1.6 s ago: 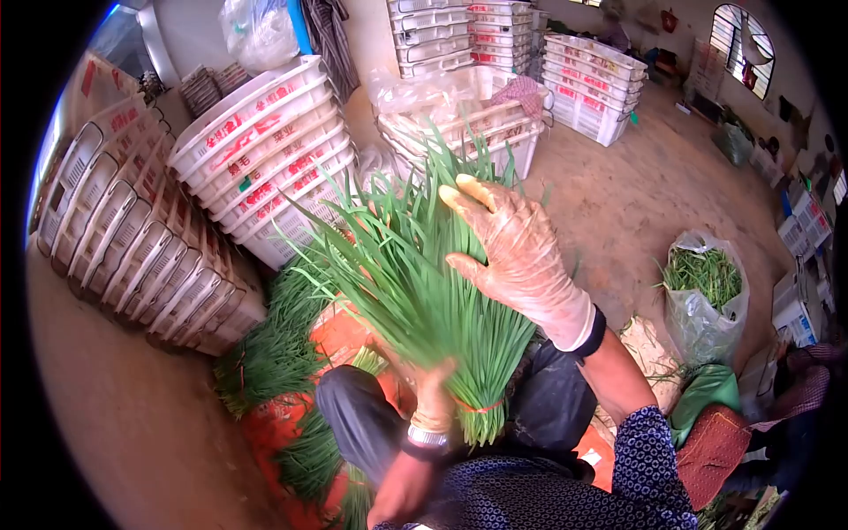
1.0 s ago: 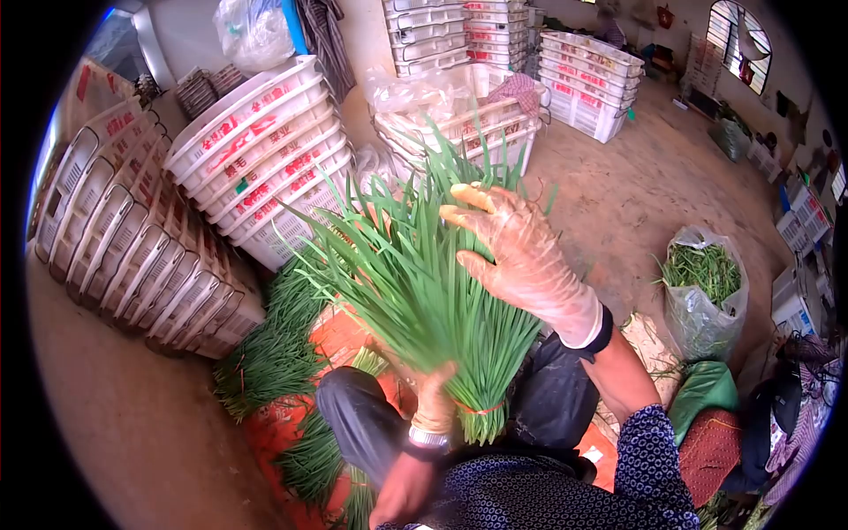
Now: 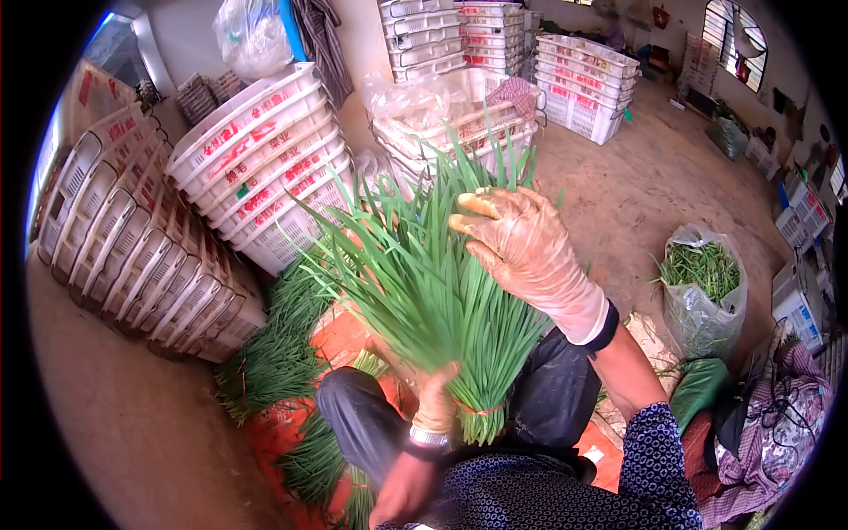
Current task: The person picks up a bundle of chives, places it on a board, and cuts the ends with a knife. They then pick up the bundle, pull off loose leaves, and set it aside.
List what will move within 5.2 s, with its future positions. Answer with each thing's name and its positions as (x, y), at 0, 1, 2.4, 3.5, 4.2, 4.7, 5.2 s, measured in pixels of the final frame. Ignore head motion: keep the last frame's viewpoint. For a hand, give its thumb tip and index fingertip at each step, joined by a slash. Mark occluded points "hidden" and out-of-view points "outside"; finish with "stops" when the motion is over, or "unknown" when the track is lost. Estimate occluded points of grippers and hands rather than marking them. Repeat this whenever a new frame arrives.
chive bundle tied with red band: (444, 301) (446, 301) (460, 293) (463, 316) (470, 323) (473, 324) (475, 328)
left hand: (458, 366)/(445, 331) (460, 367)/(447, 337) (461, 363)/(454, 339) (458, 379)/(451, 340) (462, 380)/(456, 342) (465, 383)/(460, 347) (468, 388)/(459, 346)
right hand: (475, 246)/(457, 221) (484, 230)/(482, 224) (455, 148)/(441, 167) (427, 271)/(409, 207) (444, 258)/(423, 226) (443, 258)/(433, 231) (449, 265)/(436, 245)

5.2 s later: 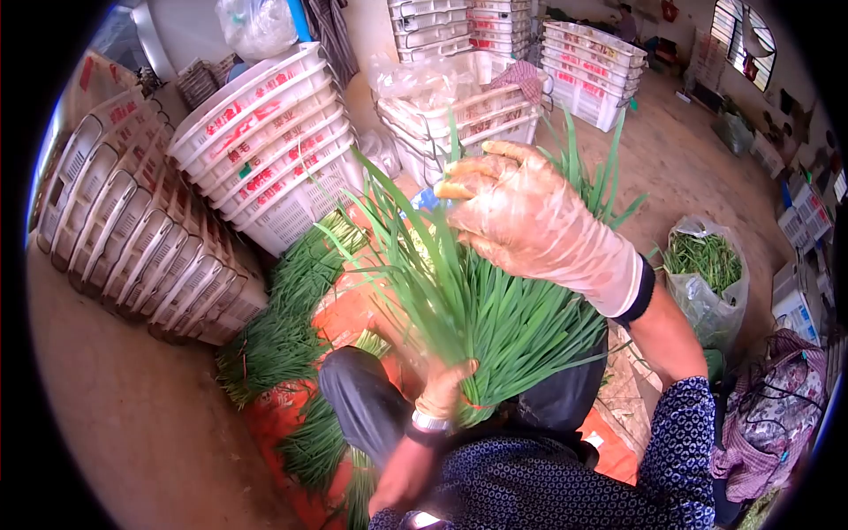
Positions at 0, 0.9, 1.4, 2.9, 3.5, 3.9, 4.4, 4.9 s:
chive bundle tied with red band: (484, 305) (490, 302) (490, 321) (498, 297) (504, 296) (499, 292) (440, 276) (435, 280)
left hand: (477, 365)/(467, 323) (477, 362)/(473, 332) (478, 361)/(476, 339) (480, 366)/(479, 338) (483, 366)/(483, 342) (476, 357)/(468, 329) (438, 343)/(442, 316) (436, 340)/(444, 315)
right hand: (464, 234)/(452, 213) (478, 231)/(478, 217) (459, 272)/(451, 255) (519, 197)/(503, 175) (528, 194)/(533, 192) (545, 142)/(544, 107) (555, 217)/(546, 194) (461, 246)/(449, 219)

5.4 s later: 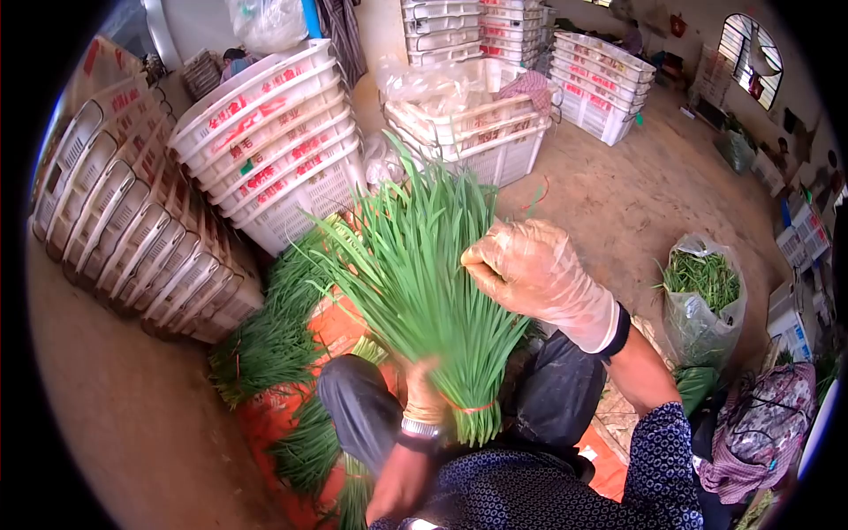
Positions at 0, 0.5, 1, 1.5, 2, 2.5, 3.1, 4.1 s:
chive bundle tied with red band: (432, 294) (433, 296) (442, 293) (432, 304) (432, 293) (435, 291) (442, 301) (441, 310)
left hand: (435, 357)/(440, 330) (437, 359)/(441, 331) (442, 356)/(447, 326) (428, 362)/(445, 327) (431, 366)/(442, 329) (433, 364)/(439, 336) (439, 367)/(431, 342) (440, 374)/(438, 346)
right hand: (479, 262)/(485, 260) (458, 318)/(455, 316) (440, 422)/(430, 406) (530, 302)/(529, 276) (525, 278)/(520, 273) (514, 241)/(509, 220) (484, 210)/(461, 224) (478, 266)/(472, 217)

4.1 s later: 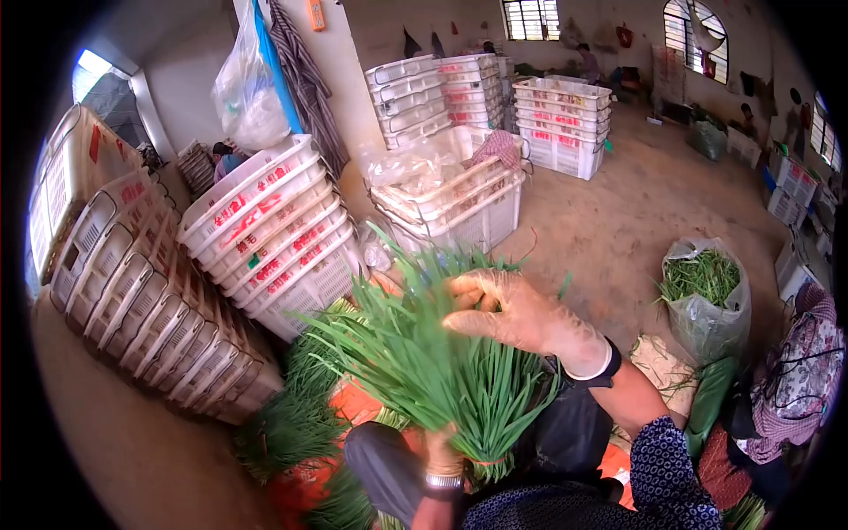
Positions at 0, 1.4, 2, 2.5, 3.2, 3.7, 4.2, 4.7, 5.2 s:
chive bundle tied with red band: (444, 368) (457, 367) (469, 364) (408, 355) (410, 360) (408, 365) (466, 379) (435, 375) (430, 355)
left hand: (452, 423)/(447, 400) (458, 425)/(449, 402) (454, 416)/(451, 396) (419, 408)/(430, 379) (422, 402)/(422, 383) (428, 394)/(419, 381) (425, 424)/(446, 419) (437, 403)/(446, 386) (446, 400)/(438, 378)
right hand: (448, 323)/(442, 286) (438, 275)/(442, 261) (464, 253)/(462, 258) (518, 349)/(511, 324) (493, 412)/(497, 381) (484, 447)/(507, 379) (519, 416)/(491, 413) (519, 433)/(487, 428) (476, 406)/(470, 376)

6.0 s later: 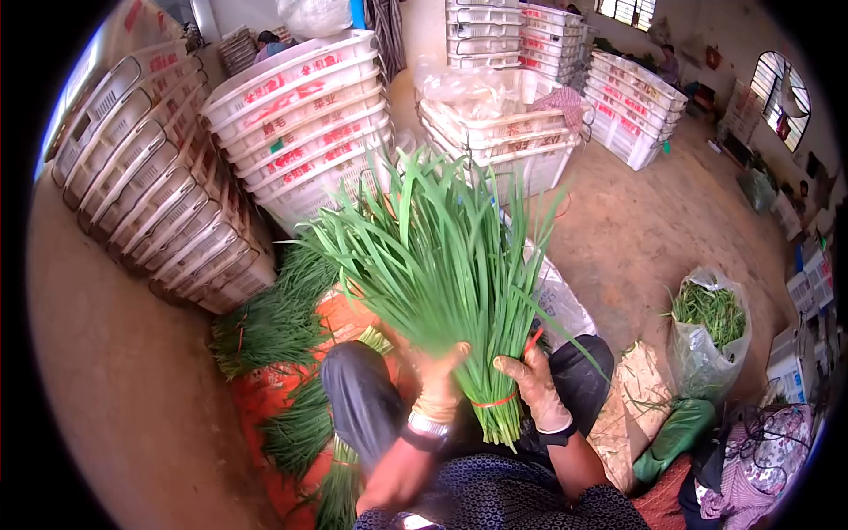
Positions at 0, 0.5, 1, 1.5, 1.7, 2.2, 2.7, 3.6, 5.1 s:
left hand: (463, 348)/(449, 320) (458, 346)/(448, 320) (459, 350)/(444, 323) (472, 356)/(457, 329) (470, 356)/(456, 326) (473, 354)/(456, 324) (474, 355)/(455, 325) (467, 363)/(456, 332) (473, 363)/(457, 334)
right hand: (496, 361)/(497, 330) (536, 355)/(540, 346) (478, 301)/(463, 267) (479, 291)/(474, 281) (490, 280)/(492, 273) (514, 301)/(502, 281) (518, 297)/(514, 283) (498, 306)/(491, 289) (455, 299)/(442, 294)

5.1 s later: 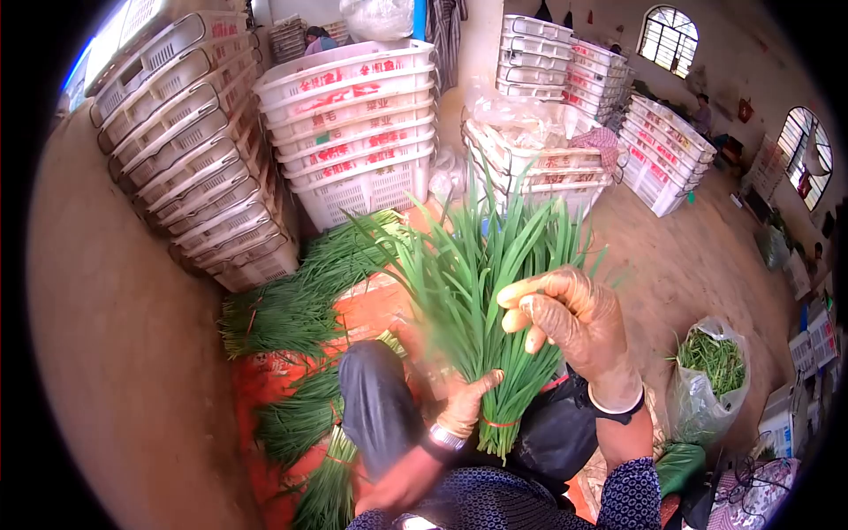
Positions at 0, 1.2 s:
chive bundle tied with red band: (488, 311) (512, 332)
left hand: (501, 374)/(487, 346) (514, 389)/(508, 368)
right hand: (525, 301)/(510, 297) (455, 227)/(451, 219)

